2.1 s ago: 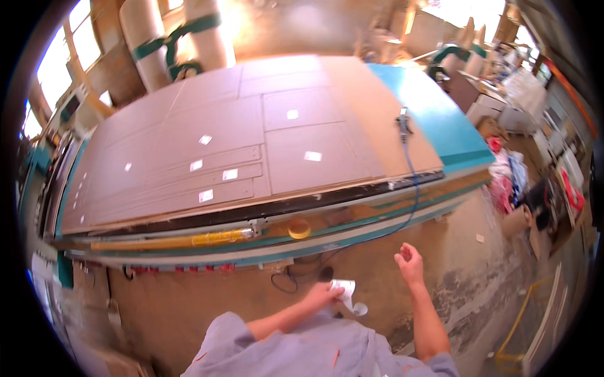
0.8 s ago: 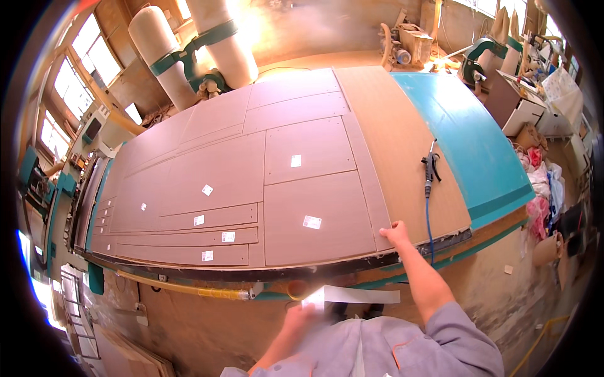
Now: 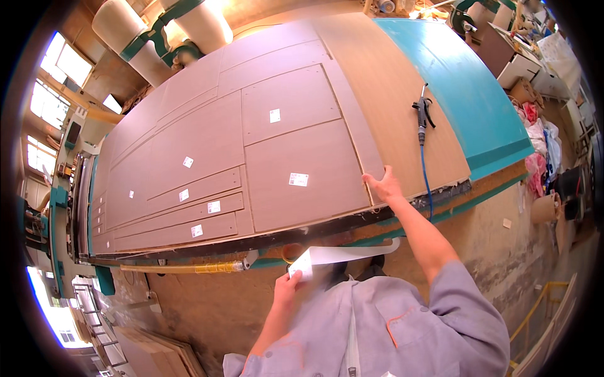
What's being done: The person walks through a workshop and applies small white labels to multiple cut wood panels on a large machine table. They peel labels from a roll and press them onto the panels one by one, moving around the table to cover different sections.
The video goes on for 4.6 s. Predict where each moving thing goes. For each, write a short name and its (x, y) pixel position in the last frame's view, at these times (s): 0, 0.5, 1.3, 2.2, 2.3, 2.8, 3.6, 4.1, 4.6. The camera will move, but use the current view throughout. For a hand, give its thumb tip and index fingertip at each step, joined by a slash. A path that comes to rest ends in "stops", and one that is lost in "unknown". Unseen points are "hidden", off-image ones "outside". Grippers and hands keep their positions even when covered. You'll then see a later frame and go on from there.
roll of white labels: (300, 268) (300, 266) (309, 266) (346, 248) (369, 235) (361, 223) (379, 206) (497, 249) (521, 230)
long narrow wood offcut strip: (349, 108) (360, 100) (464, 99) (465, 116) stops
small white rectangular offcut: (376, 196) (376, 196) (376, 196) (379, 190) (376, 185) (405, 210) (440, 241) (468, 313) (522, 264)
square mauve cut wood panel: (304, 177) (304, 177) (304, 177) (304, 177) (302, 176) (293, 159) (302, 169) (310, 164) (310, 164)
strip of white label backing paper: (354, 253) (354, 254) (354, 255) (369, 257) (374, 251) (385, 244) (400, 234) (502, 266) (525, 245)
left hand: (299, 272)/(303, 271) (297, 272)/(302, 270) (308, 270)/(312, 269) (344, 264)/(339, 257) (357, 256)/(353, 248) (344, 232)/(342, 225) (370, 221)/(366, 213) (497, 251)/(497, 252) (521, 233)/(516, 231)
right hand: (368, 176)/(386, 168) (387, 171)/(386, 162) (471, 170)/(482, 160) (370, 183)/(371, 184) (372, 179)/(371, 179) (351, 189)/(347, 182) (449, 250)/(461, 242) (473, 316)/(476, 310) (524, 254)/(524, 253)

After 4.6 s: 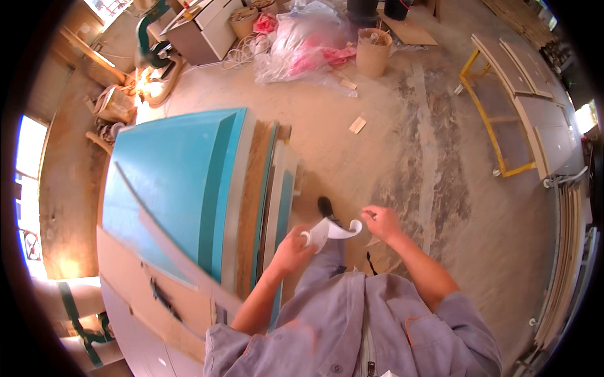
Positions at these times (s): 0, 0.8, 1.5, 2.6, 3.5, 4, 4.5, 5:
roll of white labels: (314, 237) (314, 102) (318, 93) (319, 91) (318, 98) (326, 98) (326, 30) (346, 8)
small white rectangular offcut: (374, 236) (386, 128) (359, 127) (340, 119) (357, 91) (385, 38) (369, 35) (369, 35)
small tan wood scrap: (358, 124) (358, 124) (357, 127) (342, 123) (353, 96) (384, 47) (368, 37) (368, 37)
small tan wood scrap: (348, 85) (348, 85) (348, 85) (348, 85) (351, 87) (378, 36) (368, 32) (368, 32)
strip of white label backing paper: (343, 231) (336, 108) (320, 103) (322, 101) (320, 103) (324, 96) (335, 35) (343, 10)
left hand: (313, 248)/(310, 247) (316, 102)/(314, 106) (323, 92)/(321, 95) (323, 89)/(322, 91) (321, 96)/(319, 98) (329, 97)/(326, 100) (325, 26)/(327, 29) (347, 5)/(347, 10)
right hand: (366, 217)/(367, 211) (386, 121)/(394, 117) (362, 126)/(365, 121) (346, 122)/(348, 120) (360, 93)/(361, 91) (383, 42)/(390, 42) (334, 31)/(329, 34) (350, 8)/(349, 9)

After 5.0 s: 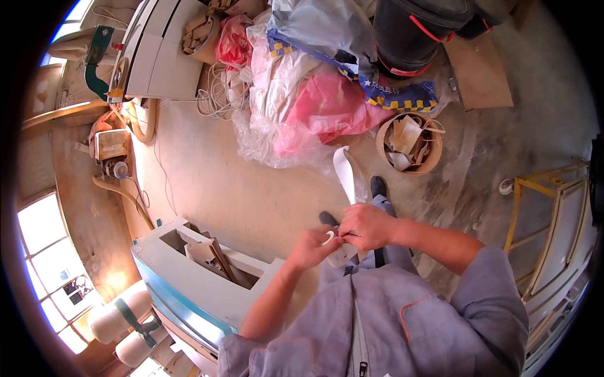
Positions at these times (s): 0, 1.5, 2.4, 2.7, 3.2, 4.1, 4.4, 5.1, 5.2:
roll of white labels: (335, 243) (283, 269) (175, 242) (135, 236) (99, 233) (111, 261) (122, 279) (153, 312) (157, 320)
strip of white label backing paper: (345, 175) (420, 156) hidden hidden hidden hidden hidden hidden hidden
small white printed label: hidden hidden hidden hidden hidden hidden (118, 281) (146, 321) (150, 326)
left hand: (339, 241)/(339, 242) (273, 260)/(279, 269) (168, 244)/(175, 241) (134, 238)/(135, 234) (99, 233)/(99, 232) (110, 258)/(112, 259) (121, 277)/(123, 277) (152, 311)/(154, 312) (156, 319)/(158, 319)
right hand: (346, 241)/(344, 237) (405, 235)/(414, 227) (234, 147)/(238, 146) (140, 150)/(140, 147) (125, 174)/(127, 172) (109, 258)/(108, 261) (119, 278)/(119, 280) (146, 320)/(146, 320) (150, 325)/(150, 324)

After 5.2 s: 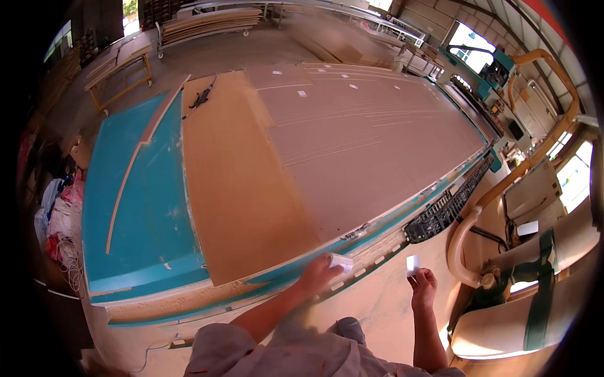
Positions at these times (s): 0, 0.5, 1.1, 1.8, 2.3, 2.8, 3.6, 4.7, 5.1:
roll of white labels: (341, 264) (337, 204) (334, 204) (333, 201) (345, 198) (387, 185) (398, 165) stops
small white printed label: (412, 265) (371, 143) (312, 117) (317, 135) stops
small white printed label: hidden hidden hidden hidden hidden (398, 179) (403, 119) (392, 116) (392, 120)
left hand: (338, 269)/(338, 264) (339, 206)/(336, 203) (338, 204)/(334, 204) (336, 201)/(333, 200) (345, 194)/(346, 200) (386, 191)/(385, 195) (403, 170)/(398, 168) stops
right hand: (418, 270)/(418, 272) (373, 148)/(372, 150) (311, 123)/(310, 123) (329, 158)/(323, 143) (365, 193)/(364, 186) (398, 185)/(396, 178) (401, 122)/(400, 123) (389, 120)/(390, 119) (388, 124)/(386, 119)

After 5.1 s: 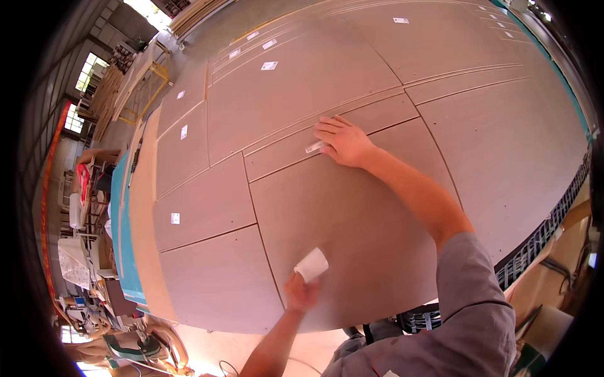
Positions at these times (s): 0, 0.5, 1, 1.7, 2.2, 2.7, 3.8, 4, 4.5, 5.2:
roll of white labels: (311, 265) (312, 263) (311, 260) (307, 315) (364, 367) (472, 254) (437, 201) (436, 200) (438, 201) (438, 185)
small white printed label: (314, 147) (327, 131) stops
small white printed label: hidden hidden hidden hidden outside (528, 233) (474, 58) (474, 73) (473, 80) (475, 82)
left hand: (315, 278)/(312, 267) (314, 276)/(311, 264) (315, 274)/(311, 264) (298, 321)/(317, 312) (372, 364)/(374, 358) (468, 268)/(463, 256) (450, 215)/(445, 205) (450, 214)/(445, 205) (451, 213)/(445, 204) (447, 200)/(441, 192)
right hand: (326, 146)/(321, 135) (339, 134)/(337, 130) (343, 158)/(341, 128) (343, 328)/(332, 326) outside/(379, 376) (525, 225)/(521, 222) (471, 62)/(472, 61) (471, 74)/(473, 74) (468, 103)/(463, 86) (490, 193)/(489, 157)

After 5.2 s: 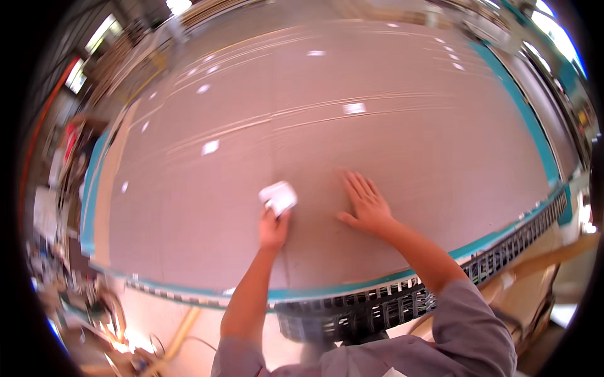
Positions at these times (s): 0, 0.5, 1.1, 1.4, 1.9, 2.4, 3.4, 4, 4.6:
roll of white labels: (278, 198) (211, 307) (170, 347) (164, 342) (176, 341) (180, 341) (168, 362) (209, 342) (217, 337)
small white printed label: hidden hidden (161, 352) (154, 339) (136, 270) (145, 251) stops
small white printed label: hidden hidden hidden hidden hidden hidden (169, 362) (202, 251) (237, 222)
left hand: (285, 212)/(283, 204) (205, 312)/(216, 303) (180, 351)/(178, 345) (173, 344)/(172, 339) (180, 348)/(177, 341) (183, 349)/(181, 342) (177, 365)/(177, 359) (214, 350)/(210, 341) (222, 344)/(219, 334)
right hand: (342, 217)/(348, 181) (263, 344)/(258, 341) (172, 347)/(165, 345) (161, 337)/(158, 335) (143, 257)/(143, 256) (160, 257)/(156, 250) (171, 364)/(164, 361) (208, 252)/(211, 250) (248, 222)/(249, 221)

